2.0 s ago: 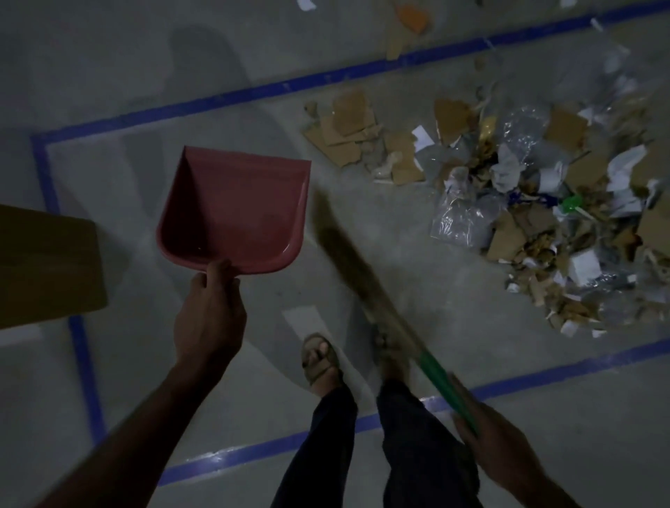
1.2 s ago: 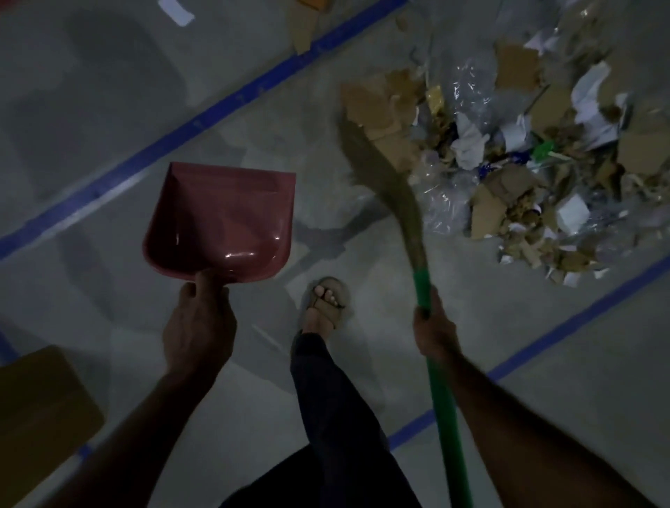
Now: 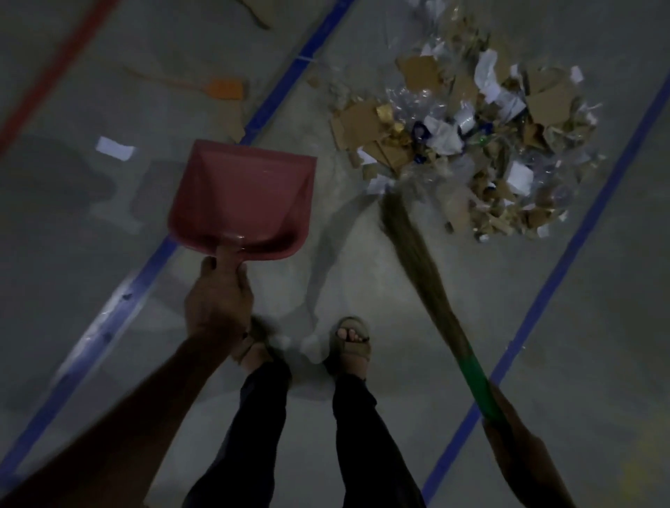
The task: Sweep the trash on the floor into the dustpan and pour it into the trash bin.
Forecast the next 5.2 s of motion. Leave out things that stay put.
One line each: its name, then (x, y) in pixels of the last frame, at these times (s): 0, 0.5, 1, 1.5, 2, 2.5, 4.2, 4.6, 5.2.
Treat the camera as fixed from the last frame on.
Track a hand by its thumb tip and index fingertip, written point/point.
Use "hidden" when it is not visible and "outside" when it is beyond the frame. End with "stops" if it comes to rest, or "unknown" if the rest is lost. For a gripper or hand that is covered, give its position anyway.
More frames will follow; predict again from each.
red plastic dustpan: (209, 242) (165, 239) (57, 269) (105, 196) outside (40, 111) (5, 14) outside outside
grass broom with green handle: (352, 331) (250, 365) (335, 263) (366, 264) (146, 265) (248, 176) (112, 141) (302, 151) (177, 76)
pile of cardboard, paper and plastic scraps: (438, 140) (377, 133) (377, 133) (354, 105) (454, 120) stops
orange plastic tag tie: (224, 89) (224, 89) (224, 89) (224, 89) (224, 89) (234, 95) (380, 58) stops
small tapered cardboard scrap: (232, 119) (232, 119) (232, 119) (232, 119) (232, 119) (268, 117) hidden hidden hidden

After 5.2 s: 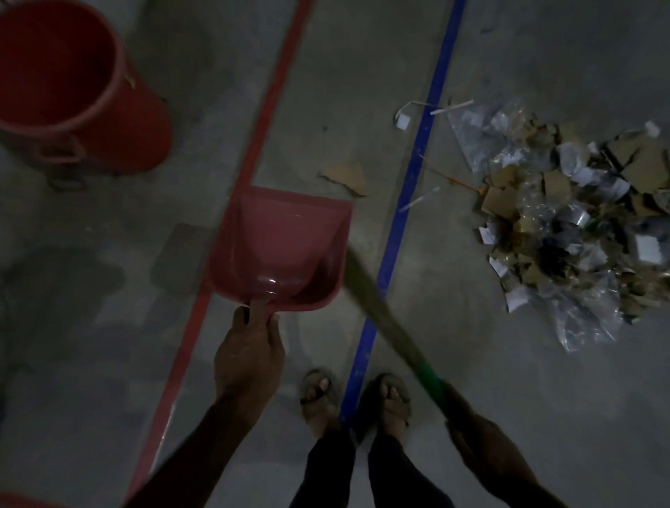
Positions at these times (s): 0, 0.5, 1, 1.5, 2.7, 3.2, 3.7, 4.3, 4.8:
red plastic dustpan: (283, 249) (282, 242) (410, 160) (465, 117) (266, 58) (331, 22) outside outside outside
grass broom with green handle: (406, 348) (348, 284) (507, 264) (587, 247) (352, 176) (503, 208) (311, 152) (477, 137) (580, 115)
pile of cardboard, paper and plastic scraps: (576, 215) (576, 215) (582, 205) (609, 204) (577, 129) (576, 99) (546, 91) (566, 59) (638, 27)
orange plastic tag tie: (473, 189) (473, 189) (479, 182) hidden (510, 107) hidden hidden hidden hidden
triangular cardboard scrap: (347, 177) (347, 177) (456, 159) (505, 149) (482, 106) (499, 57) (481, 16) (511, 3) hidden
left hand: (272, 322)/(267, 297) (279, 302)/(276, 284) (390, 205)/(390, 192) (440, 163)/(439, 152) (251, 100)/(236, 103) (312, 68)/(310, 58) (248, 8)/outside (313, 33)/(313, 24) outside
right hand: (441, 419)/(441, 374) (360, 309)/(362, 289) (502, 289)/(516, 281) (572, 279)/(593, 268) (358, 213)/(366, 201) (493, 255)/(523, 235) (314, 179)/(312, 170) (460, 154)/(479, 154) (556, 141)/(583, 130)

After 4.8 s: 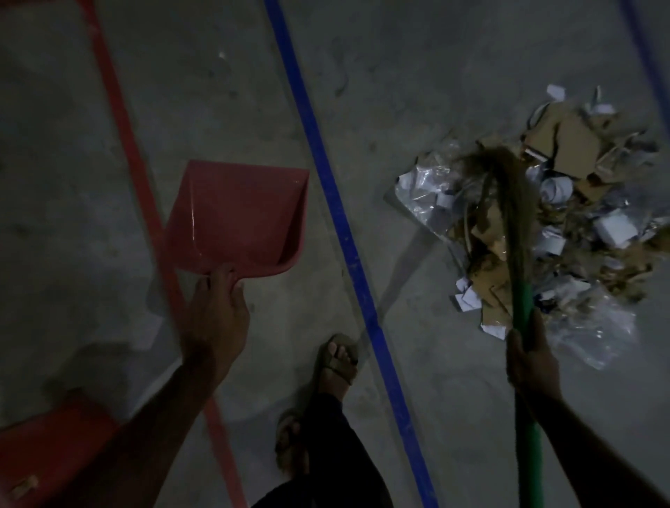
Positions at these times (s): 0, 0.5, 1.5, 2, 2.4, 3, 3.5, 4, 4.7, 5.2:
red plastic dustpan: (238, 220) (159, 204) (69, 89) (86, 38) outside outside outside outside outside outside
grass broom with green handle: (521, 283) (308, 317) (346, 189) (195, 131) (388, 133) (380, 91) (468, 108) (411, 46) (539, 59) (563, 46)
pile of cardboard, paper and plastic scraps: (544, 220) (539, 228) (539, 228) (539, 228) (539, 228) (539, 228) (574, 90) (608, 67) (662, 106) (609, 157)
left hand: (239, 288)/(234, 270) (173, 272)/(167, 258) (65, 157)/(65, 141) (81, 101)/(78, 88) (172, 32)/(175, 21) outside outside outside outside outside
right hand: (514, 333)/(535, 306) (346, 388)/(346, 345) (331, 239)/(360, 219) (207, 158)/(220, 140) (369, 159)/(391, 156) (350, 142)/(381, 131) (440, 116)/(465, 127) (381, 68)/(410, 68) (478, 84)/(518, 85) (528, 43)/(543, 66)

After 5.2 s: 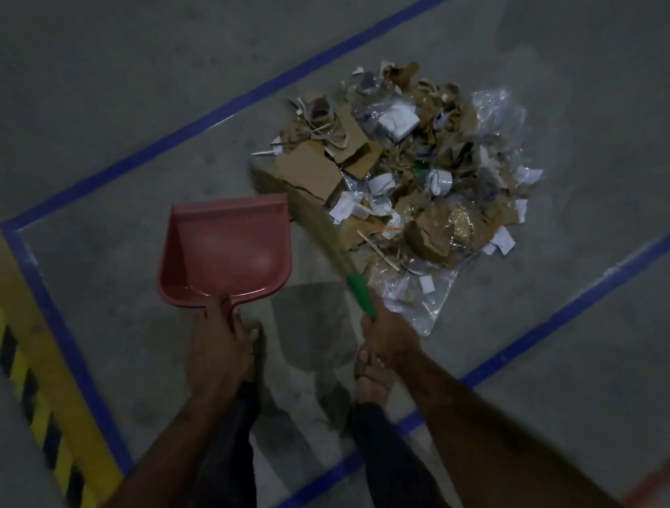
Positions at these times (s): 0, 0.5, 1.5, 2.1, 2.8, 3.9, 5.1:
red plastic dustpan: (227, 250) (237, 228) (325, 220) (354, 238) (365, 246) (375, 255) (381, 251)
grass broom with green handle: (348, 270) (428, 331) (481, 394) (484, 288) (504, 278) (504, 244) (507, 237)
pile of cardboard, paper and plastic scraps: (403, 178) (390, 167) (406, 169) (406, 169) (417, 169) (412, 184) (417, 182)
left hand: (236, 313)/(228, 299) (204, 289)/(207, 270) (282, 260)/(286, 246) (322, 266)/(322, 255) (333, 280)/(338, 266) (351, 288)/(355, 267) (359, 281)/(363, 260)
right hand: (365, 313)/(371, 285) (415, 447)/(442, 417) (422, 489)/(443, 495) (467, 346)/(480, 339) (500, 351)/(527, 325) (541, 323)/(548, 288) (552, 299)/(553, 268)

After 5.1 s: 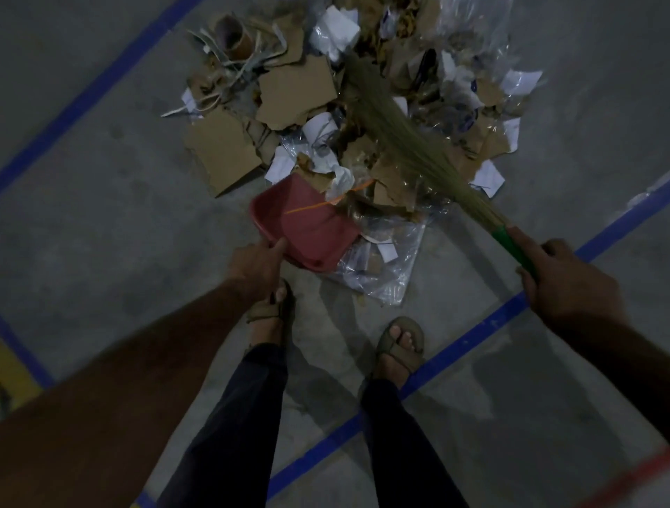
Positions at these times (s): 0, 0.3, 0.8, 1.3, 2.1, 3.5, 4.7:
red plastic dustpan: (304, 223) (322, 197) (328, 205) (360, 212) (384, 211) hidden hidden
grass broom with green handle: (455, 183) (423, 204) (416, 221) (527, 191) (447, 241) hidden hidden
pile of cardboard, paper and plastic scraps: (356, 120) (358, 119) (353, 119) (345, 122) (353, 130) (342, 124) (342, 124)
orange plastic tag tie: (340, 197) (342, 193) (328, 204) (369, 203) (362, 210) (247, 124) hidden
left hand: (277, 265)/(283, 238) (299, 231)/(302, 216) (306, 244)/(307, 231) (331, 247)/(342, 224) (365, 245)/(375, 230) unknown
right hand: (519, 264)/(519, 221) (491, 258)/(482, 225) (480, 297)/(475, 253) (594, 294)/(593, 252) (507, 325)/(501, 284) unknown

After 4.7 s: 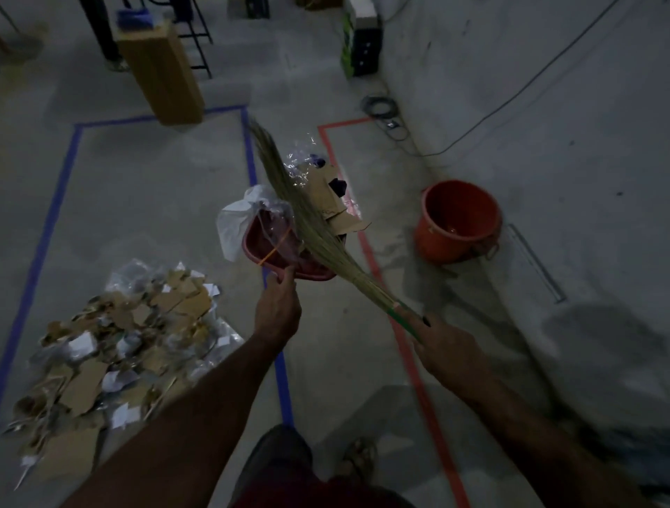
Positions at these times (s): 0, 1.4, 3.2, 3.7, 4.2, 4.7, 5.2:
red plastic dustpan: (290, 243) (486, 191) (471, 187) (473, 196) (475, 175) (438, 163) (332, 252)
grass broom with green handle: (340, 260) (528, 199) (518, 210) (532, 205) (533, 173) (498, 145) (393, 208)
orange plastic tag tie: (274, 249) (474, 193) hidden hidden hidden hidden hidden
left hand: (294, 286)/(292, 273) (487, 223)/(487, 210) (485, 206)/(479, 207) (470, 208)/(465, 198) (476, 201)/(467, 191) (451, 203)/(438, 192) (359, 300)/(340, 288)
right hand: (418, 350)/(401, 309) (595, 268)/(581, 235) (546, 237)/(536, 233) (557, 242)/(554, 225) (565, 216)/(566, 194) (540, 190)/(535, 164) (455, 249)/(442, 219)

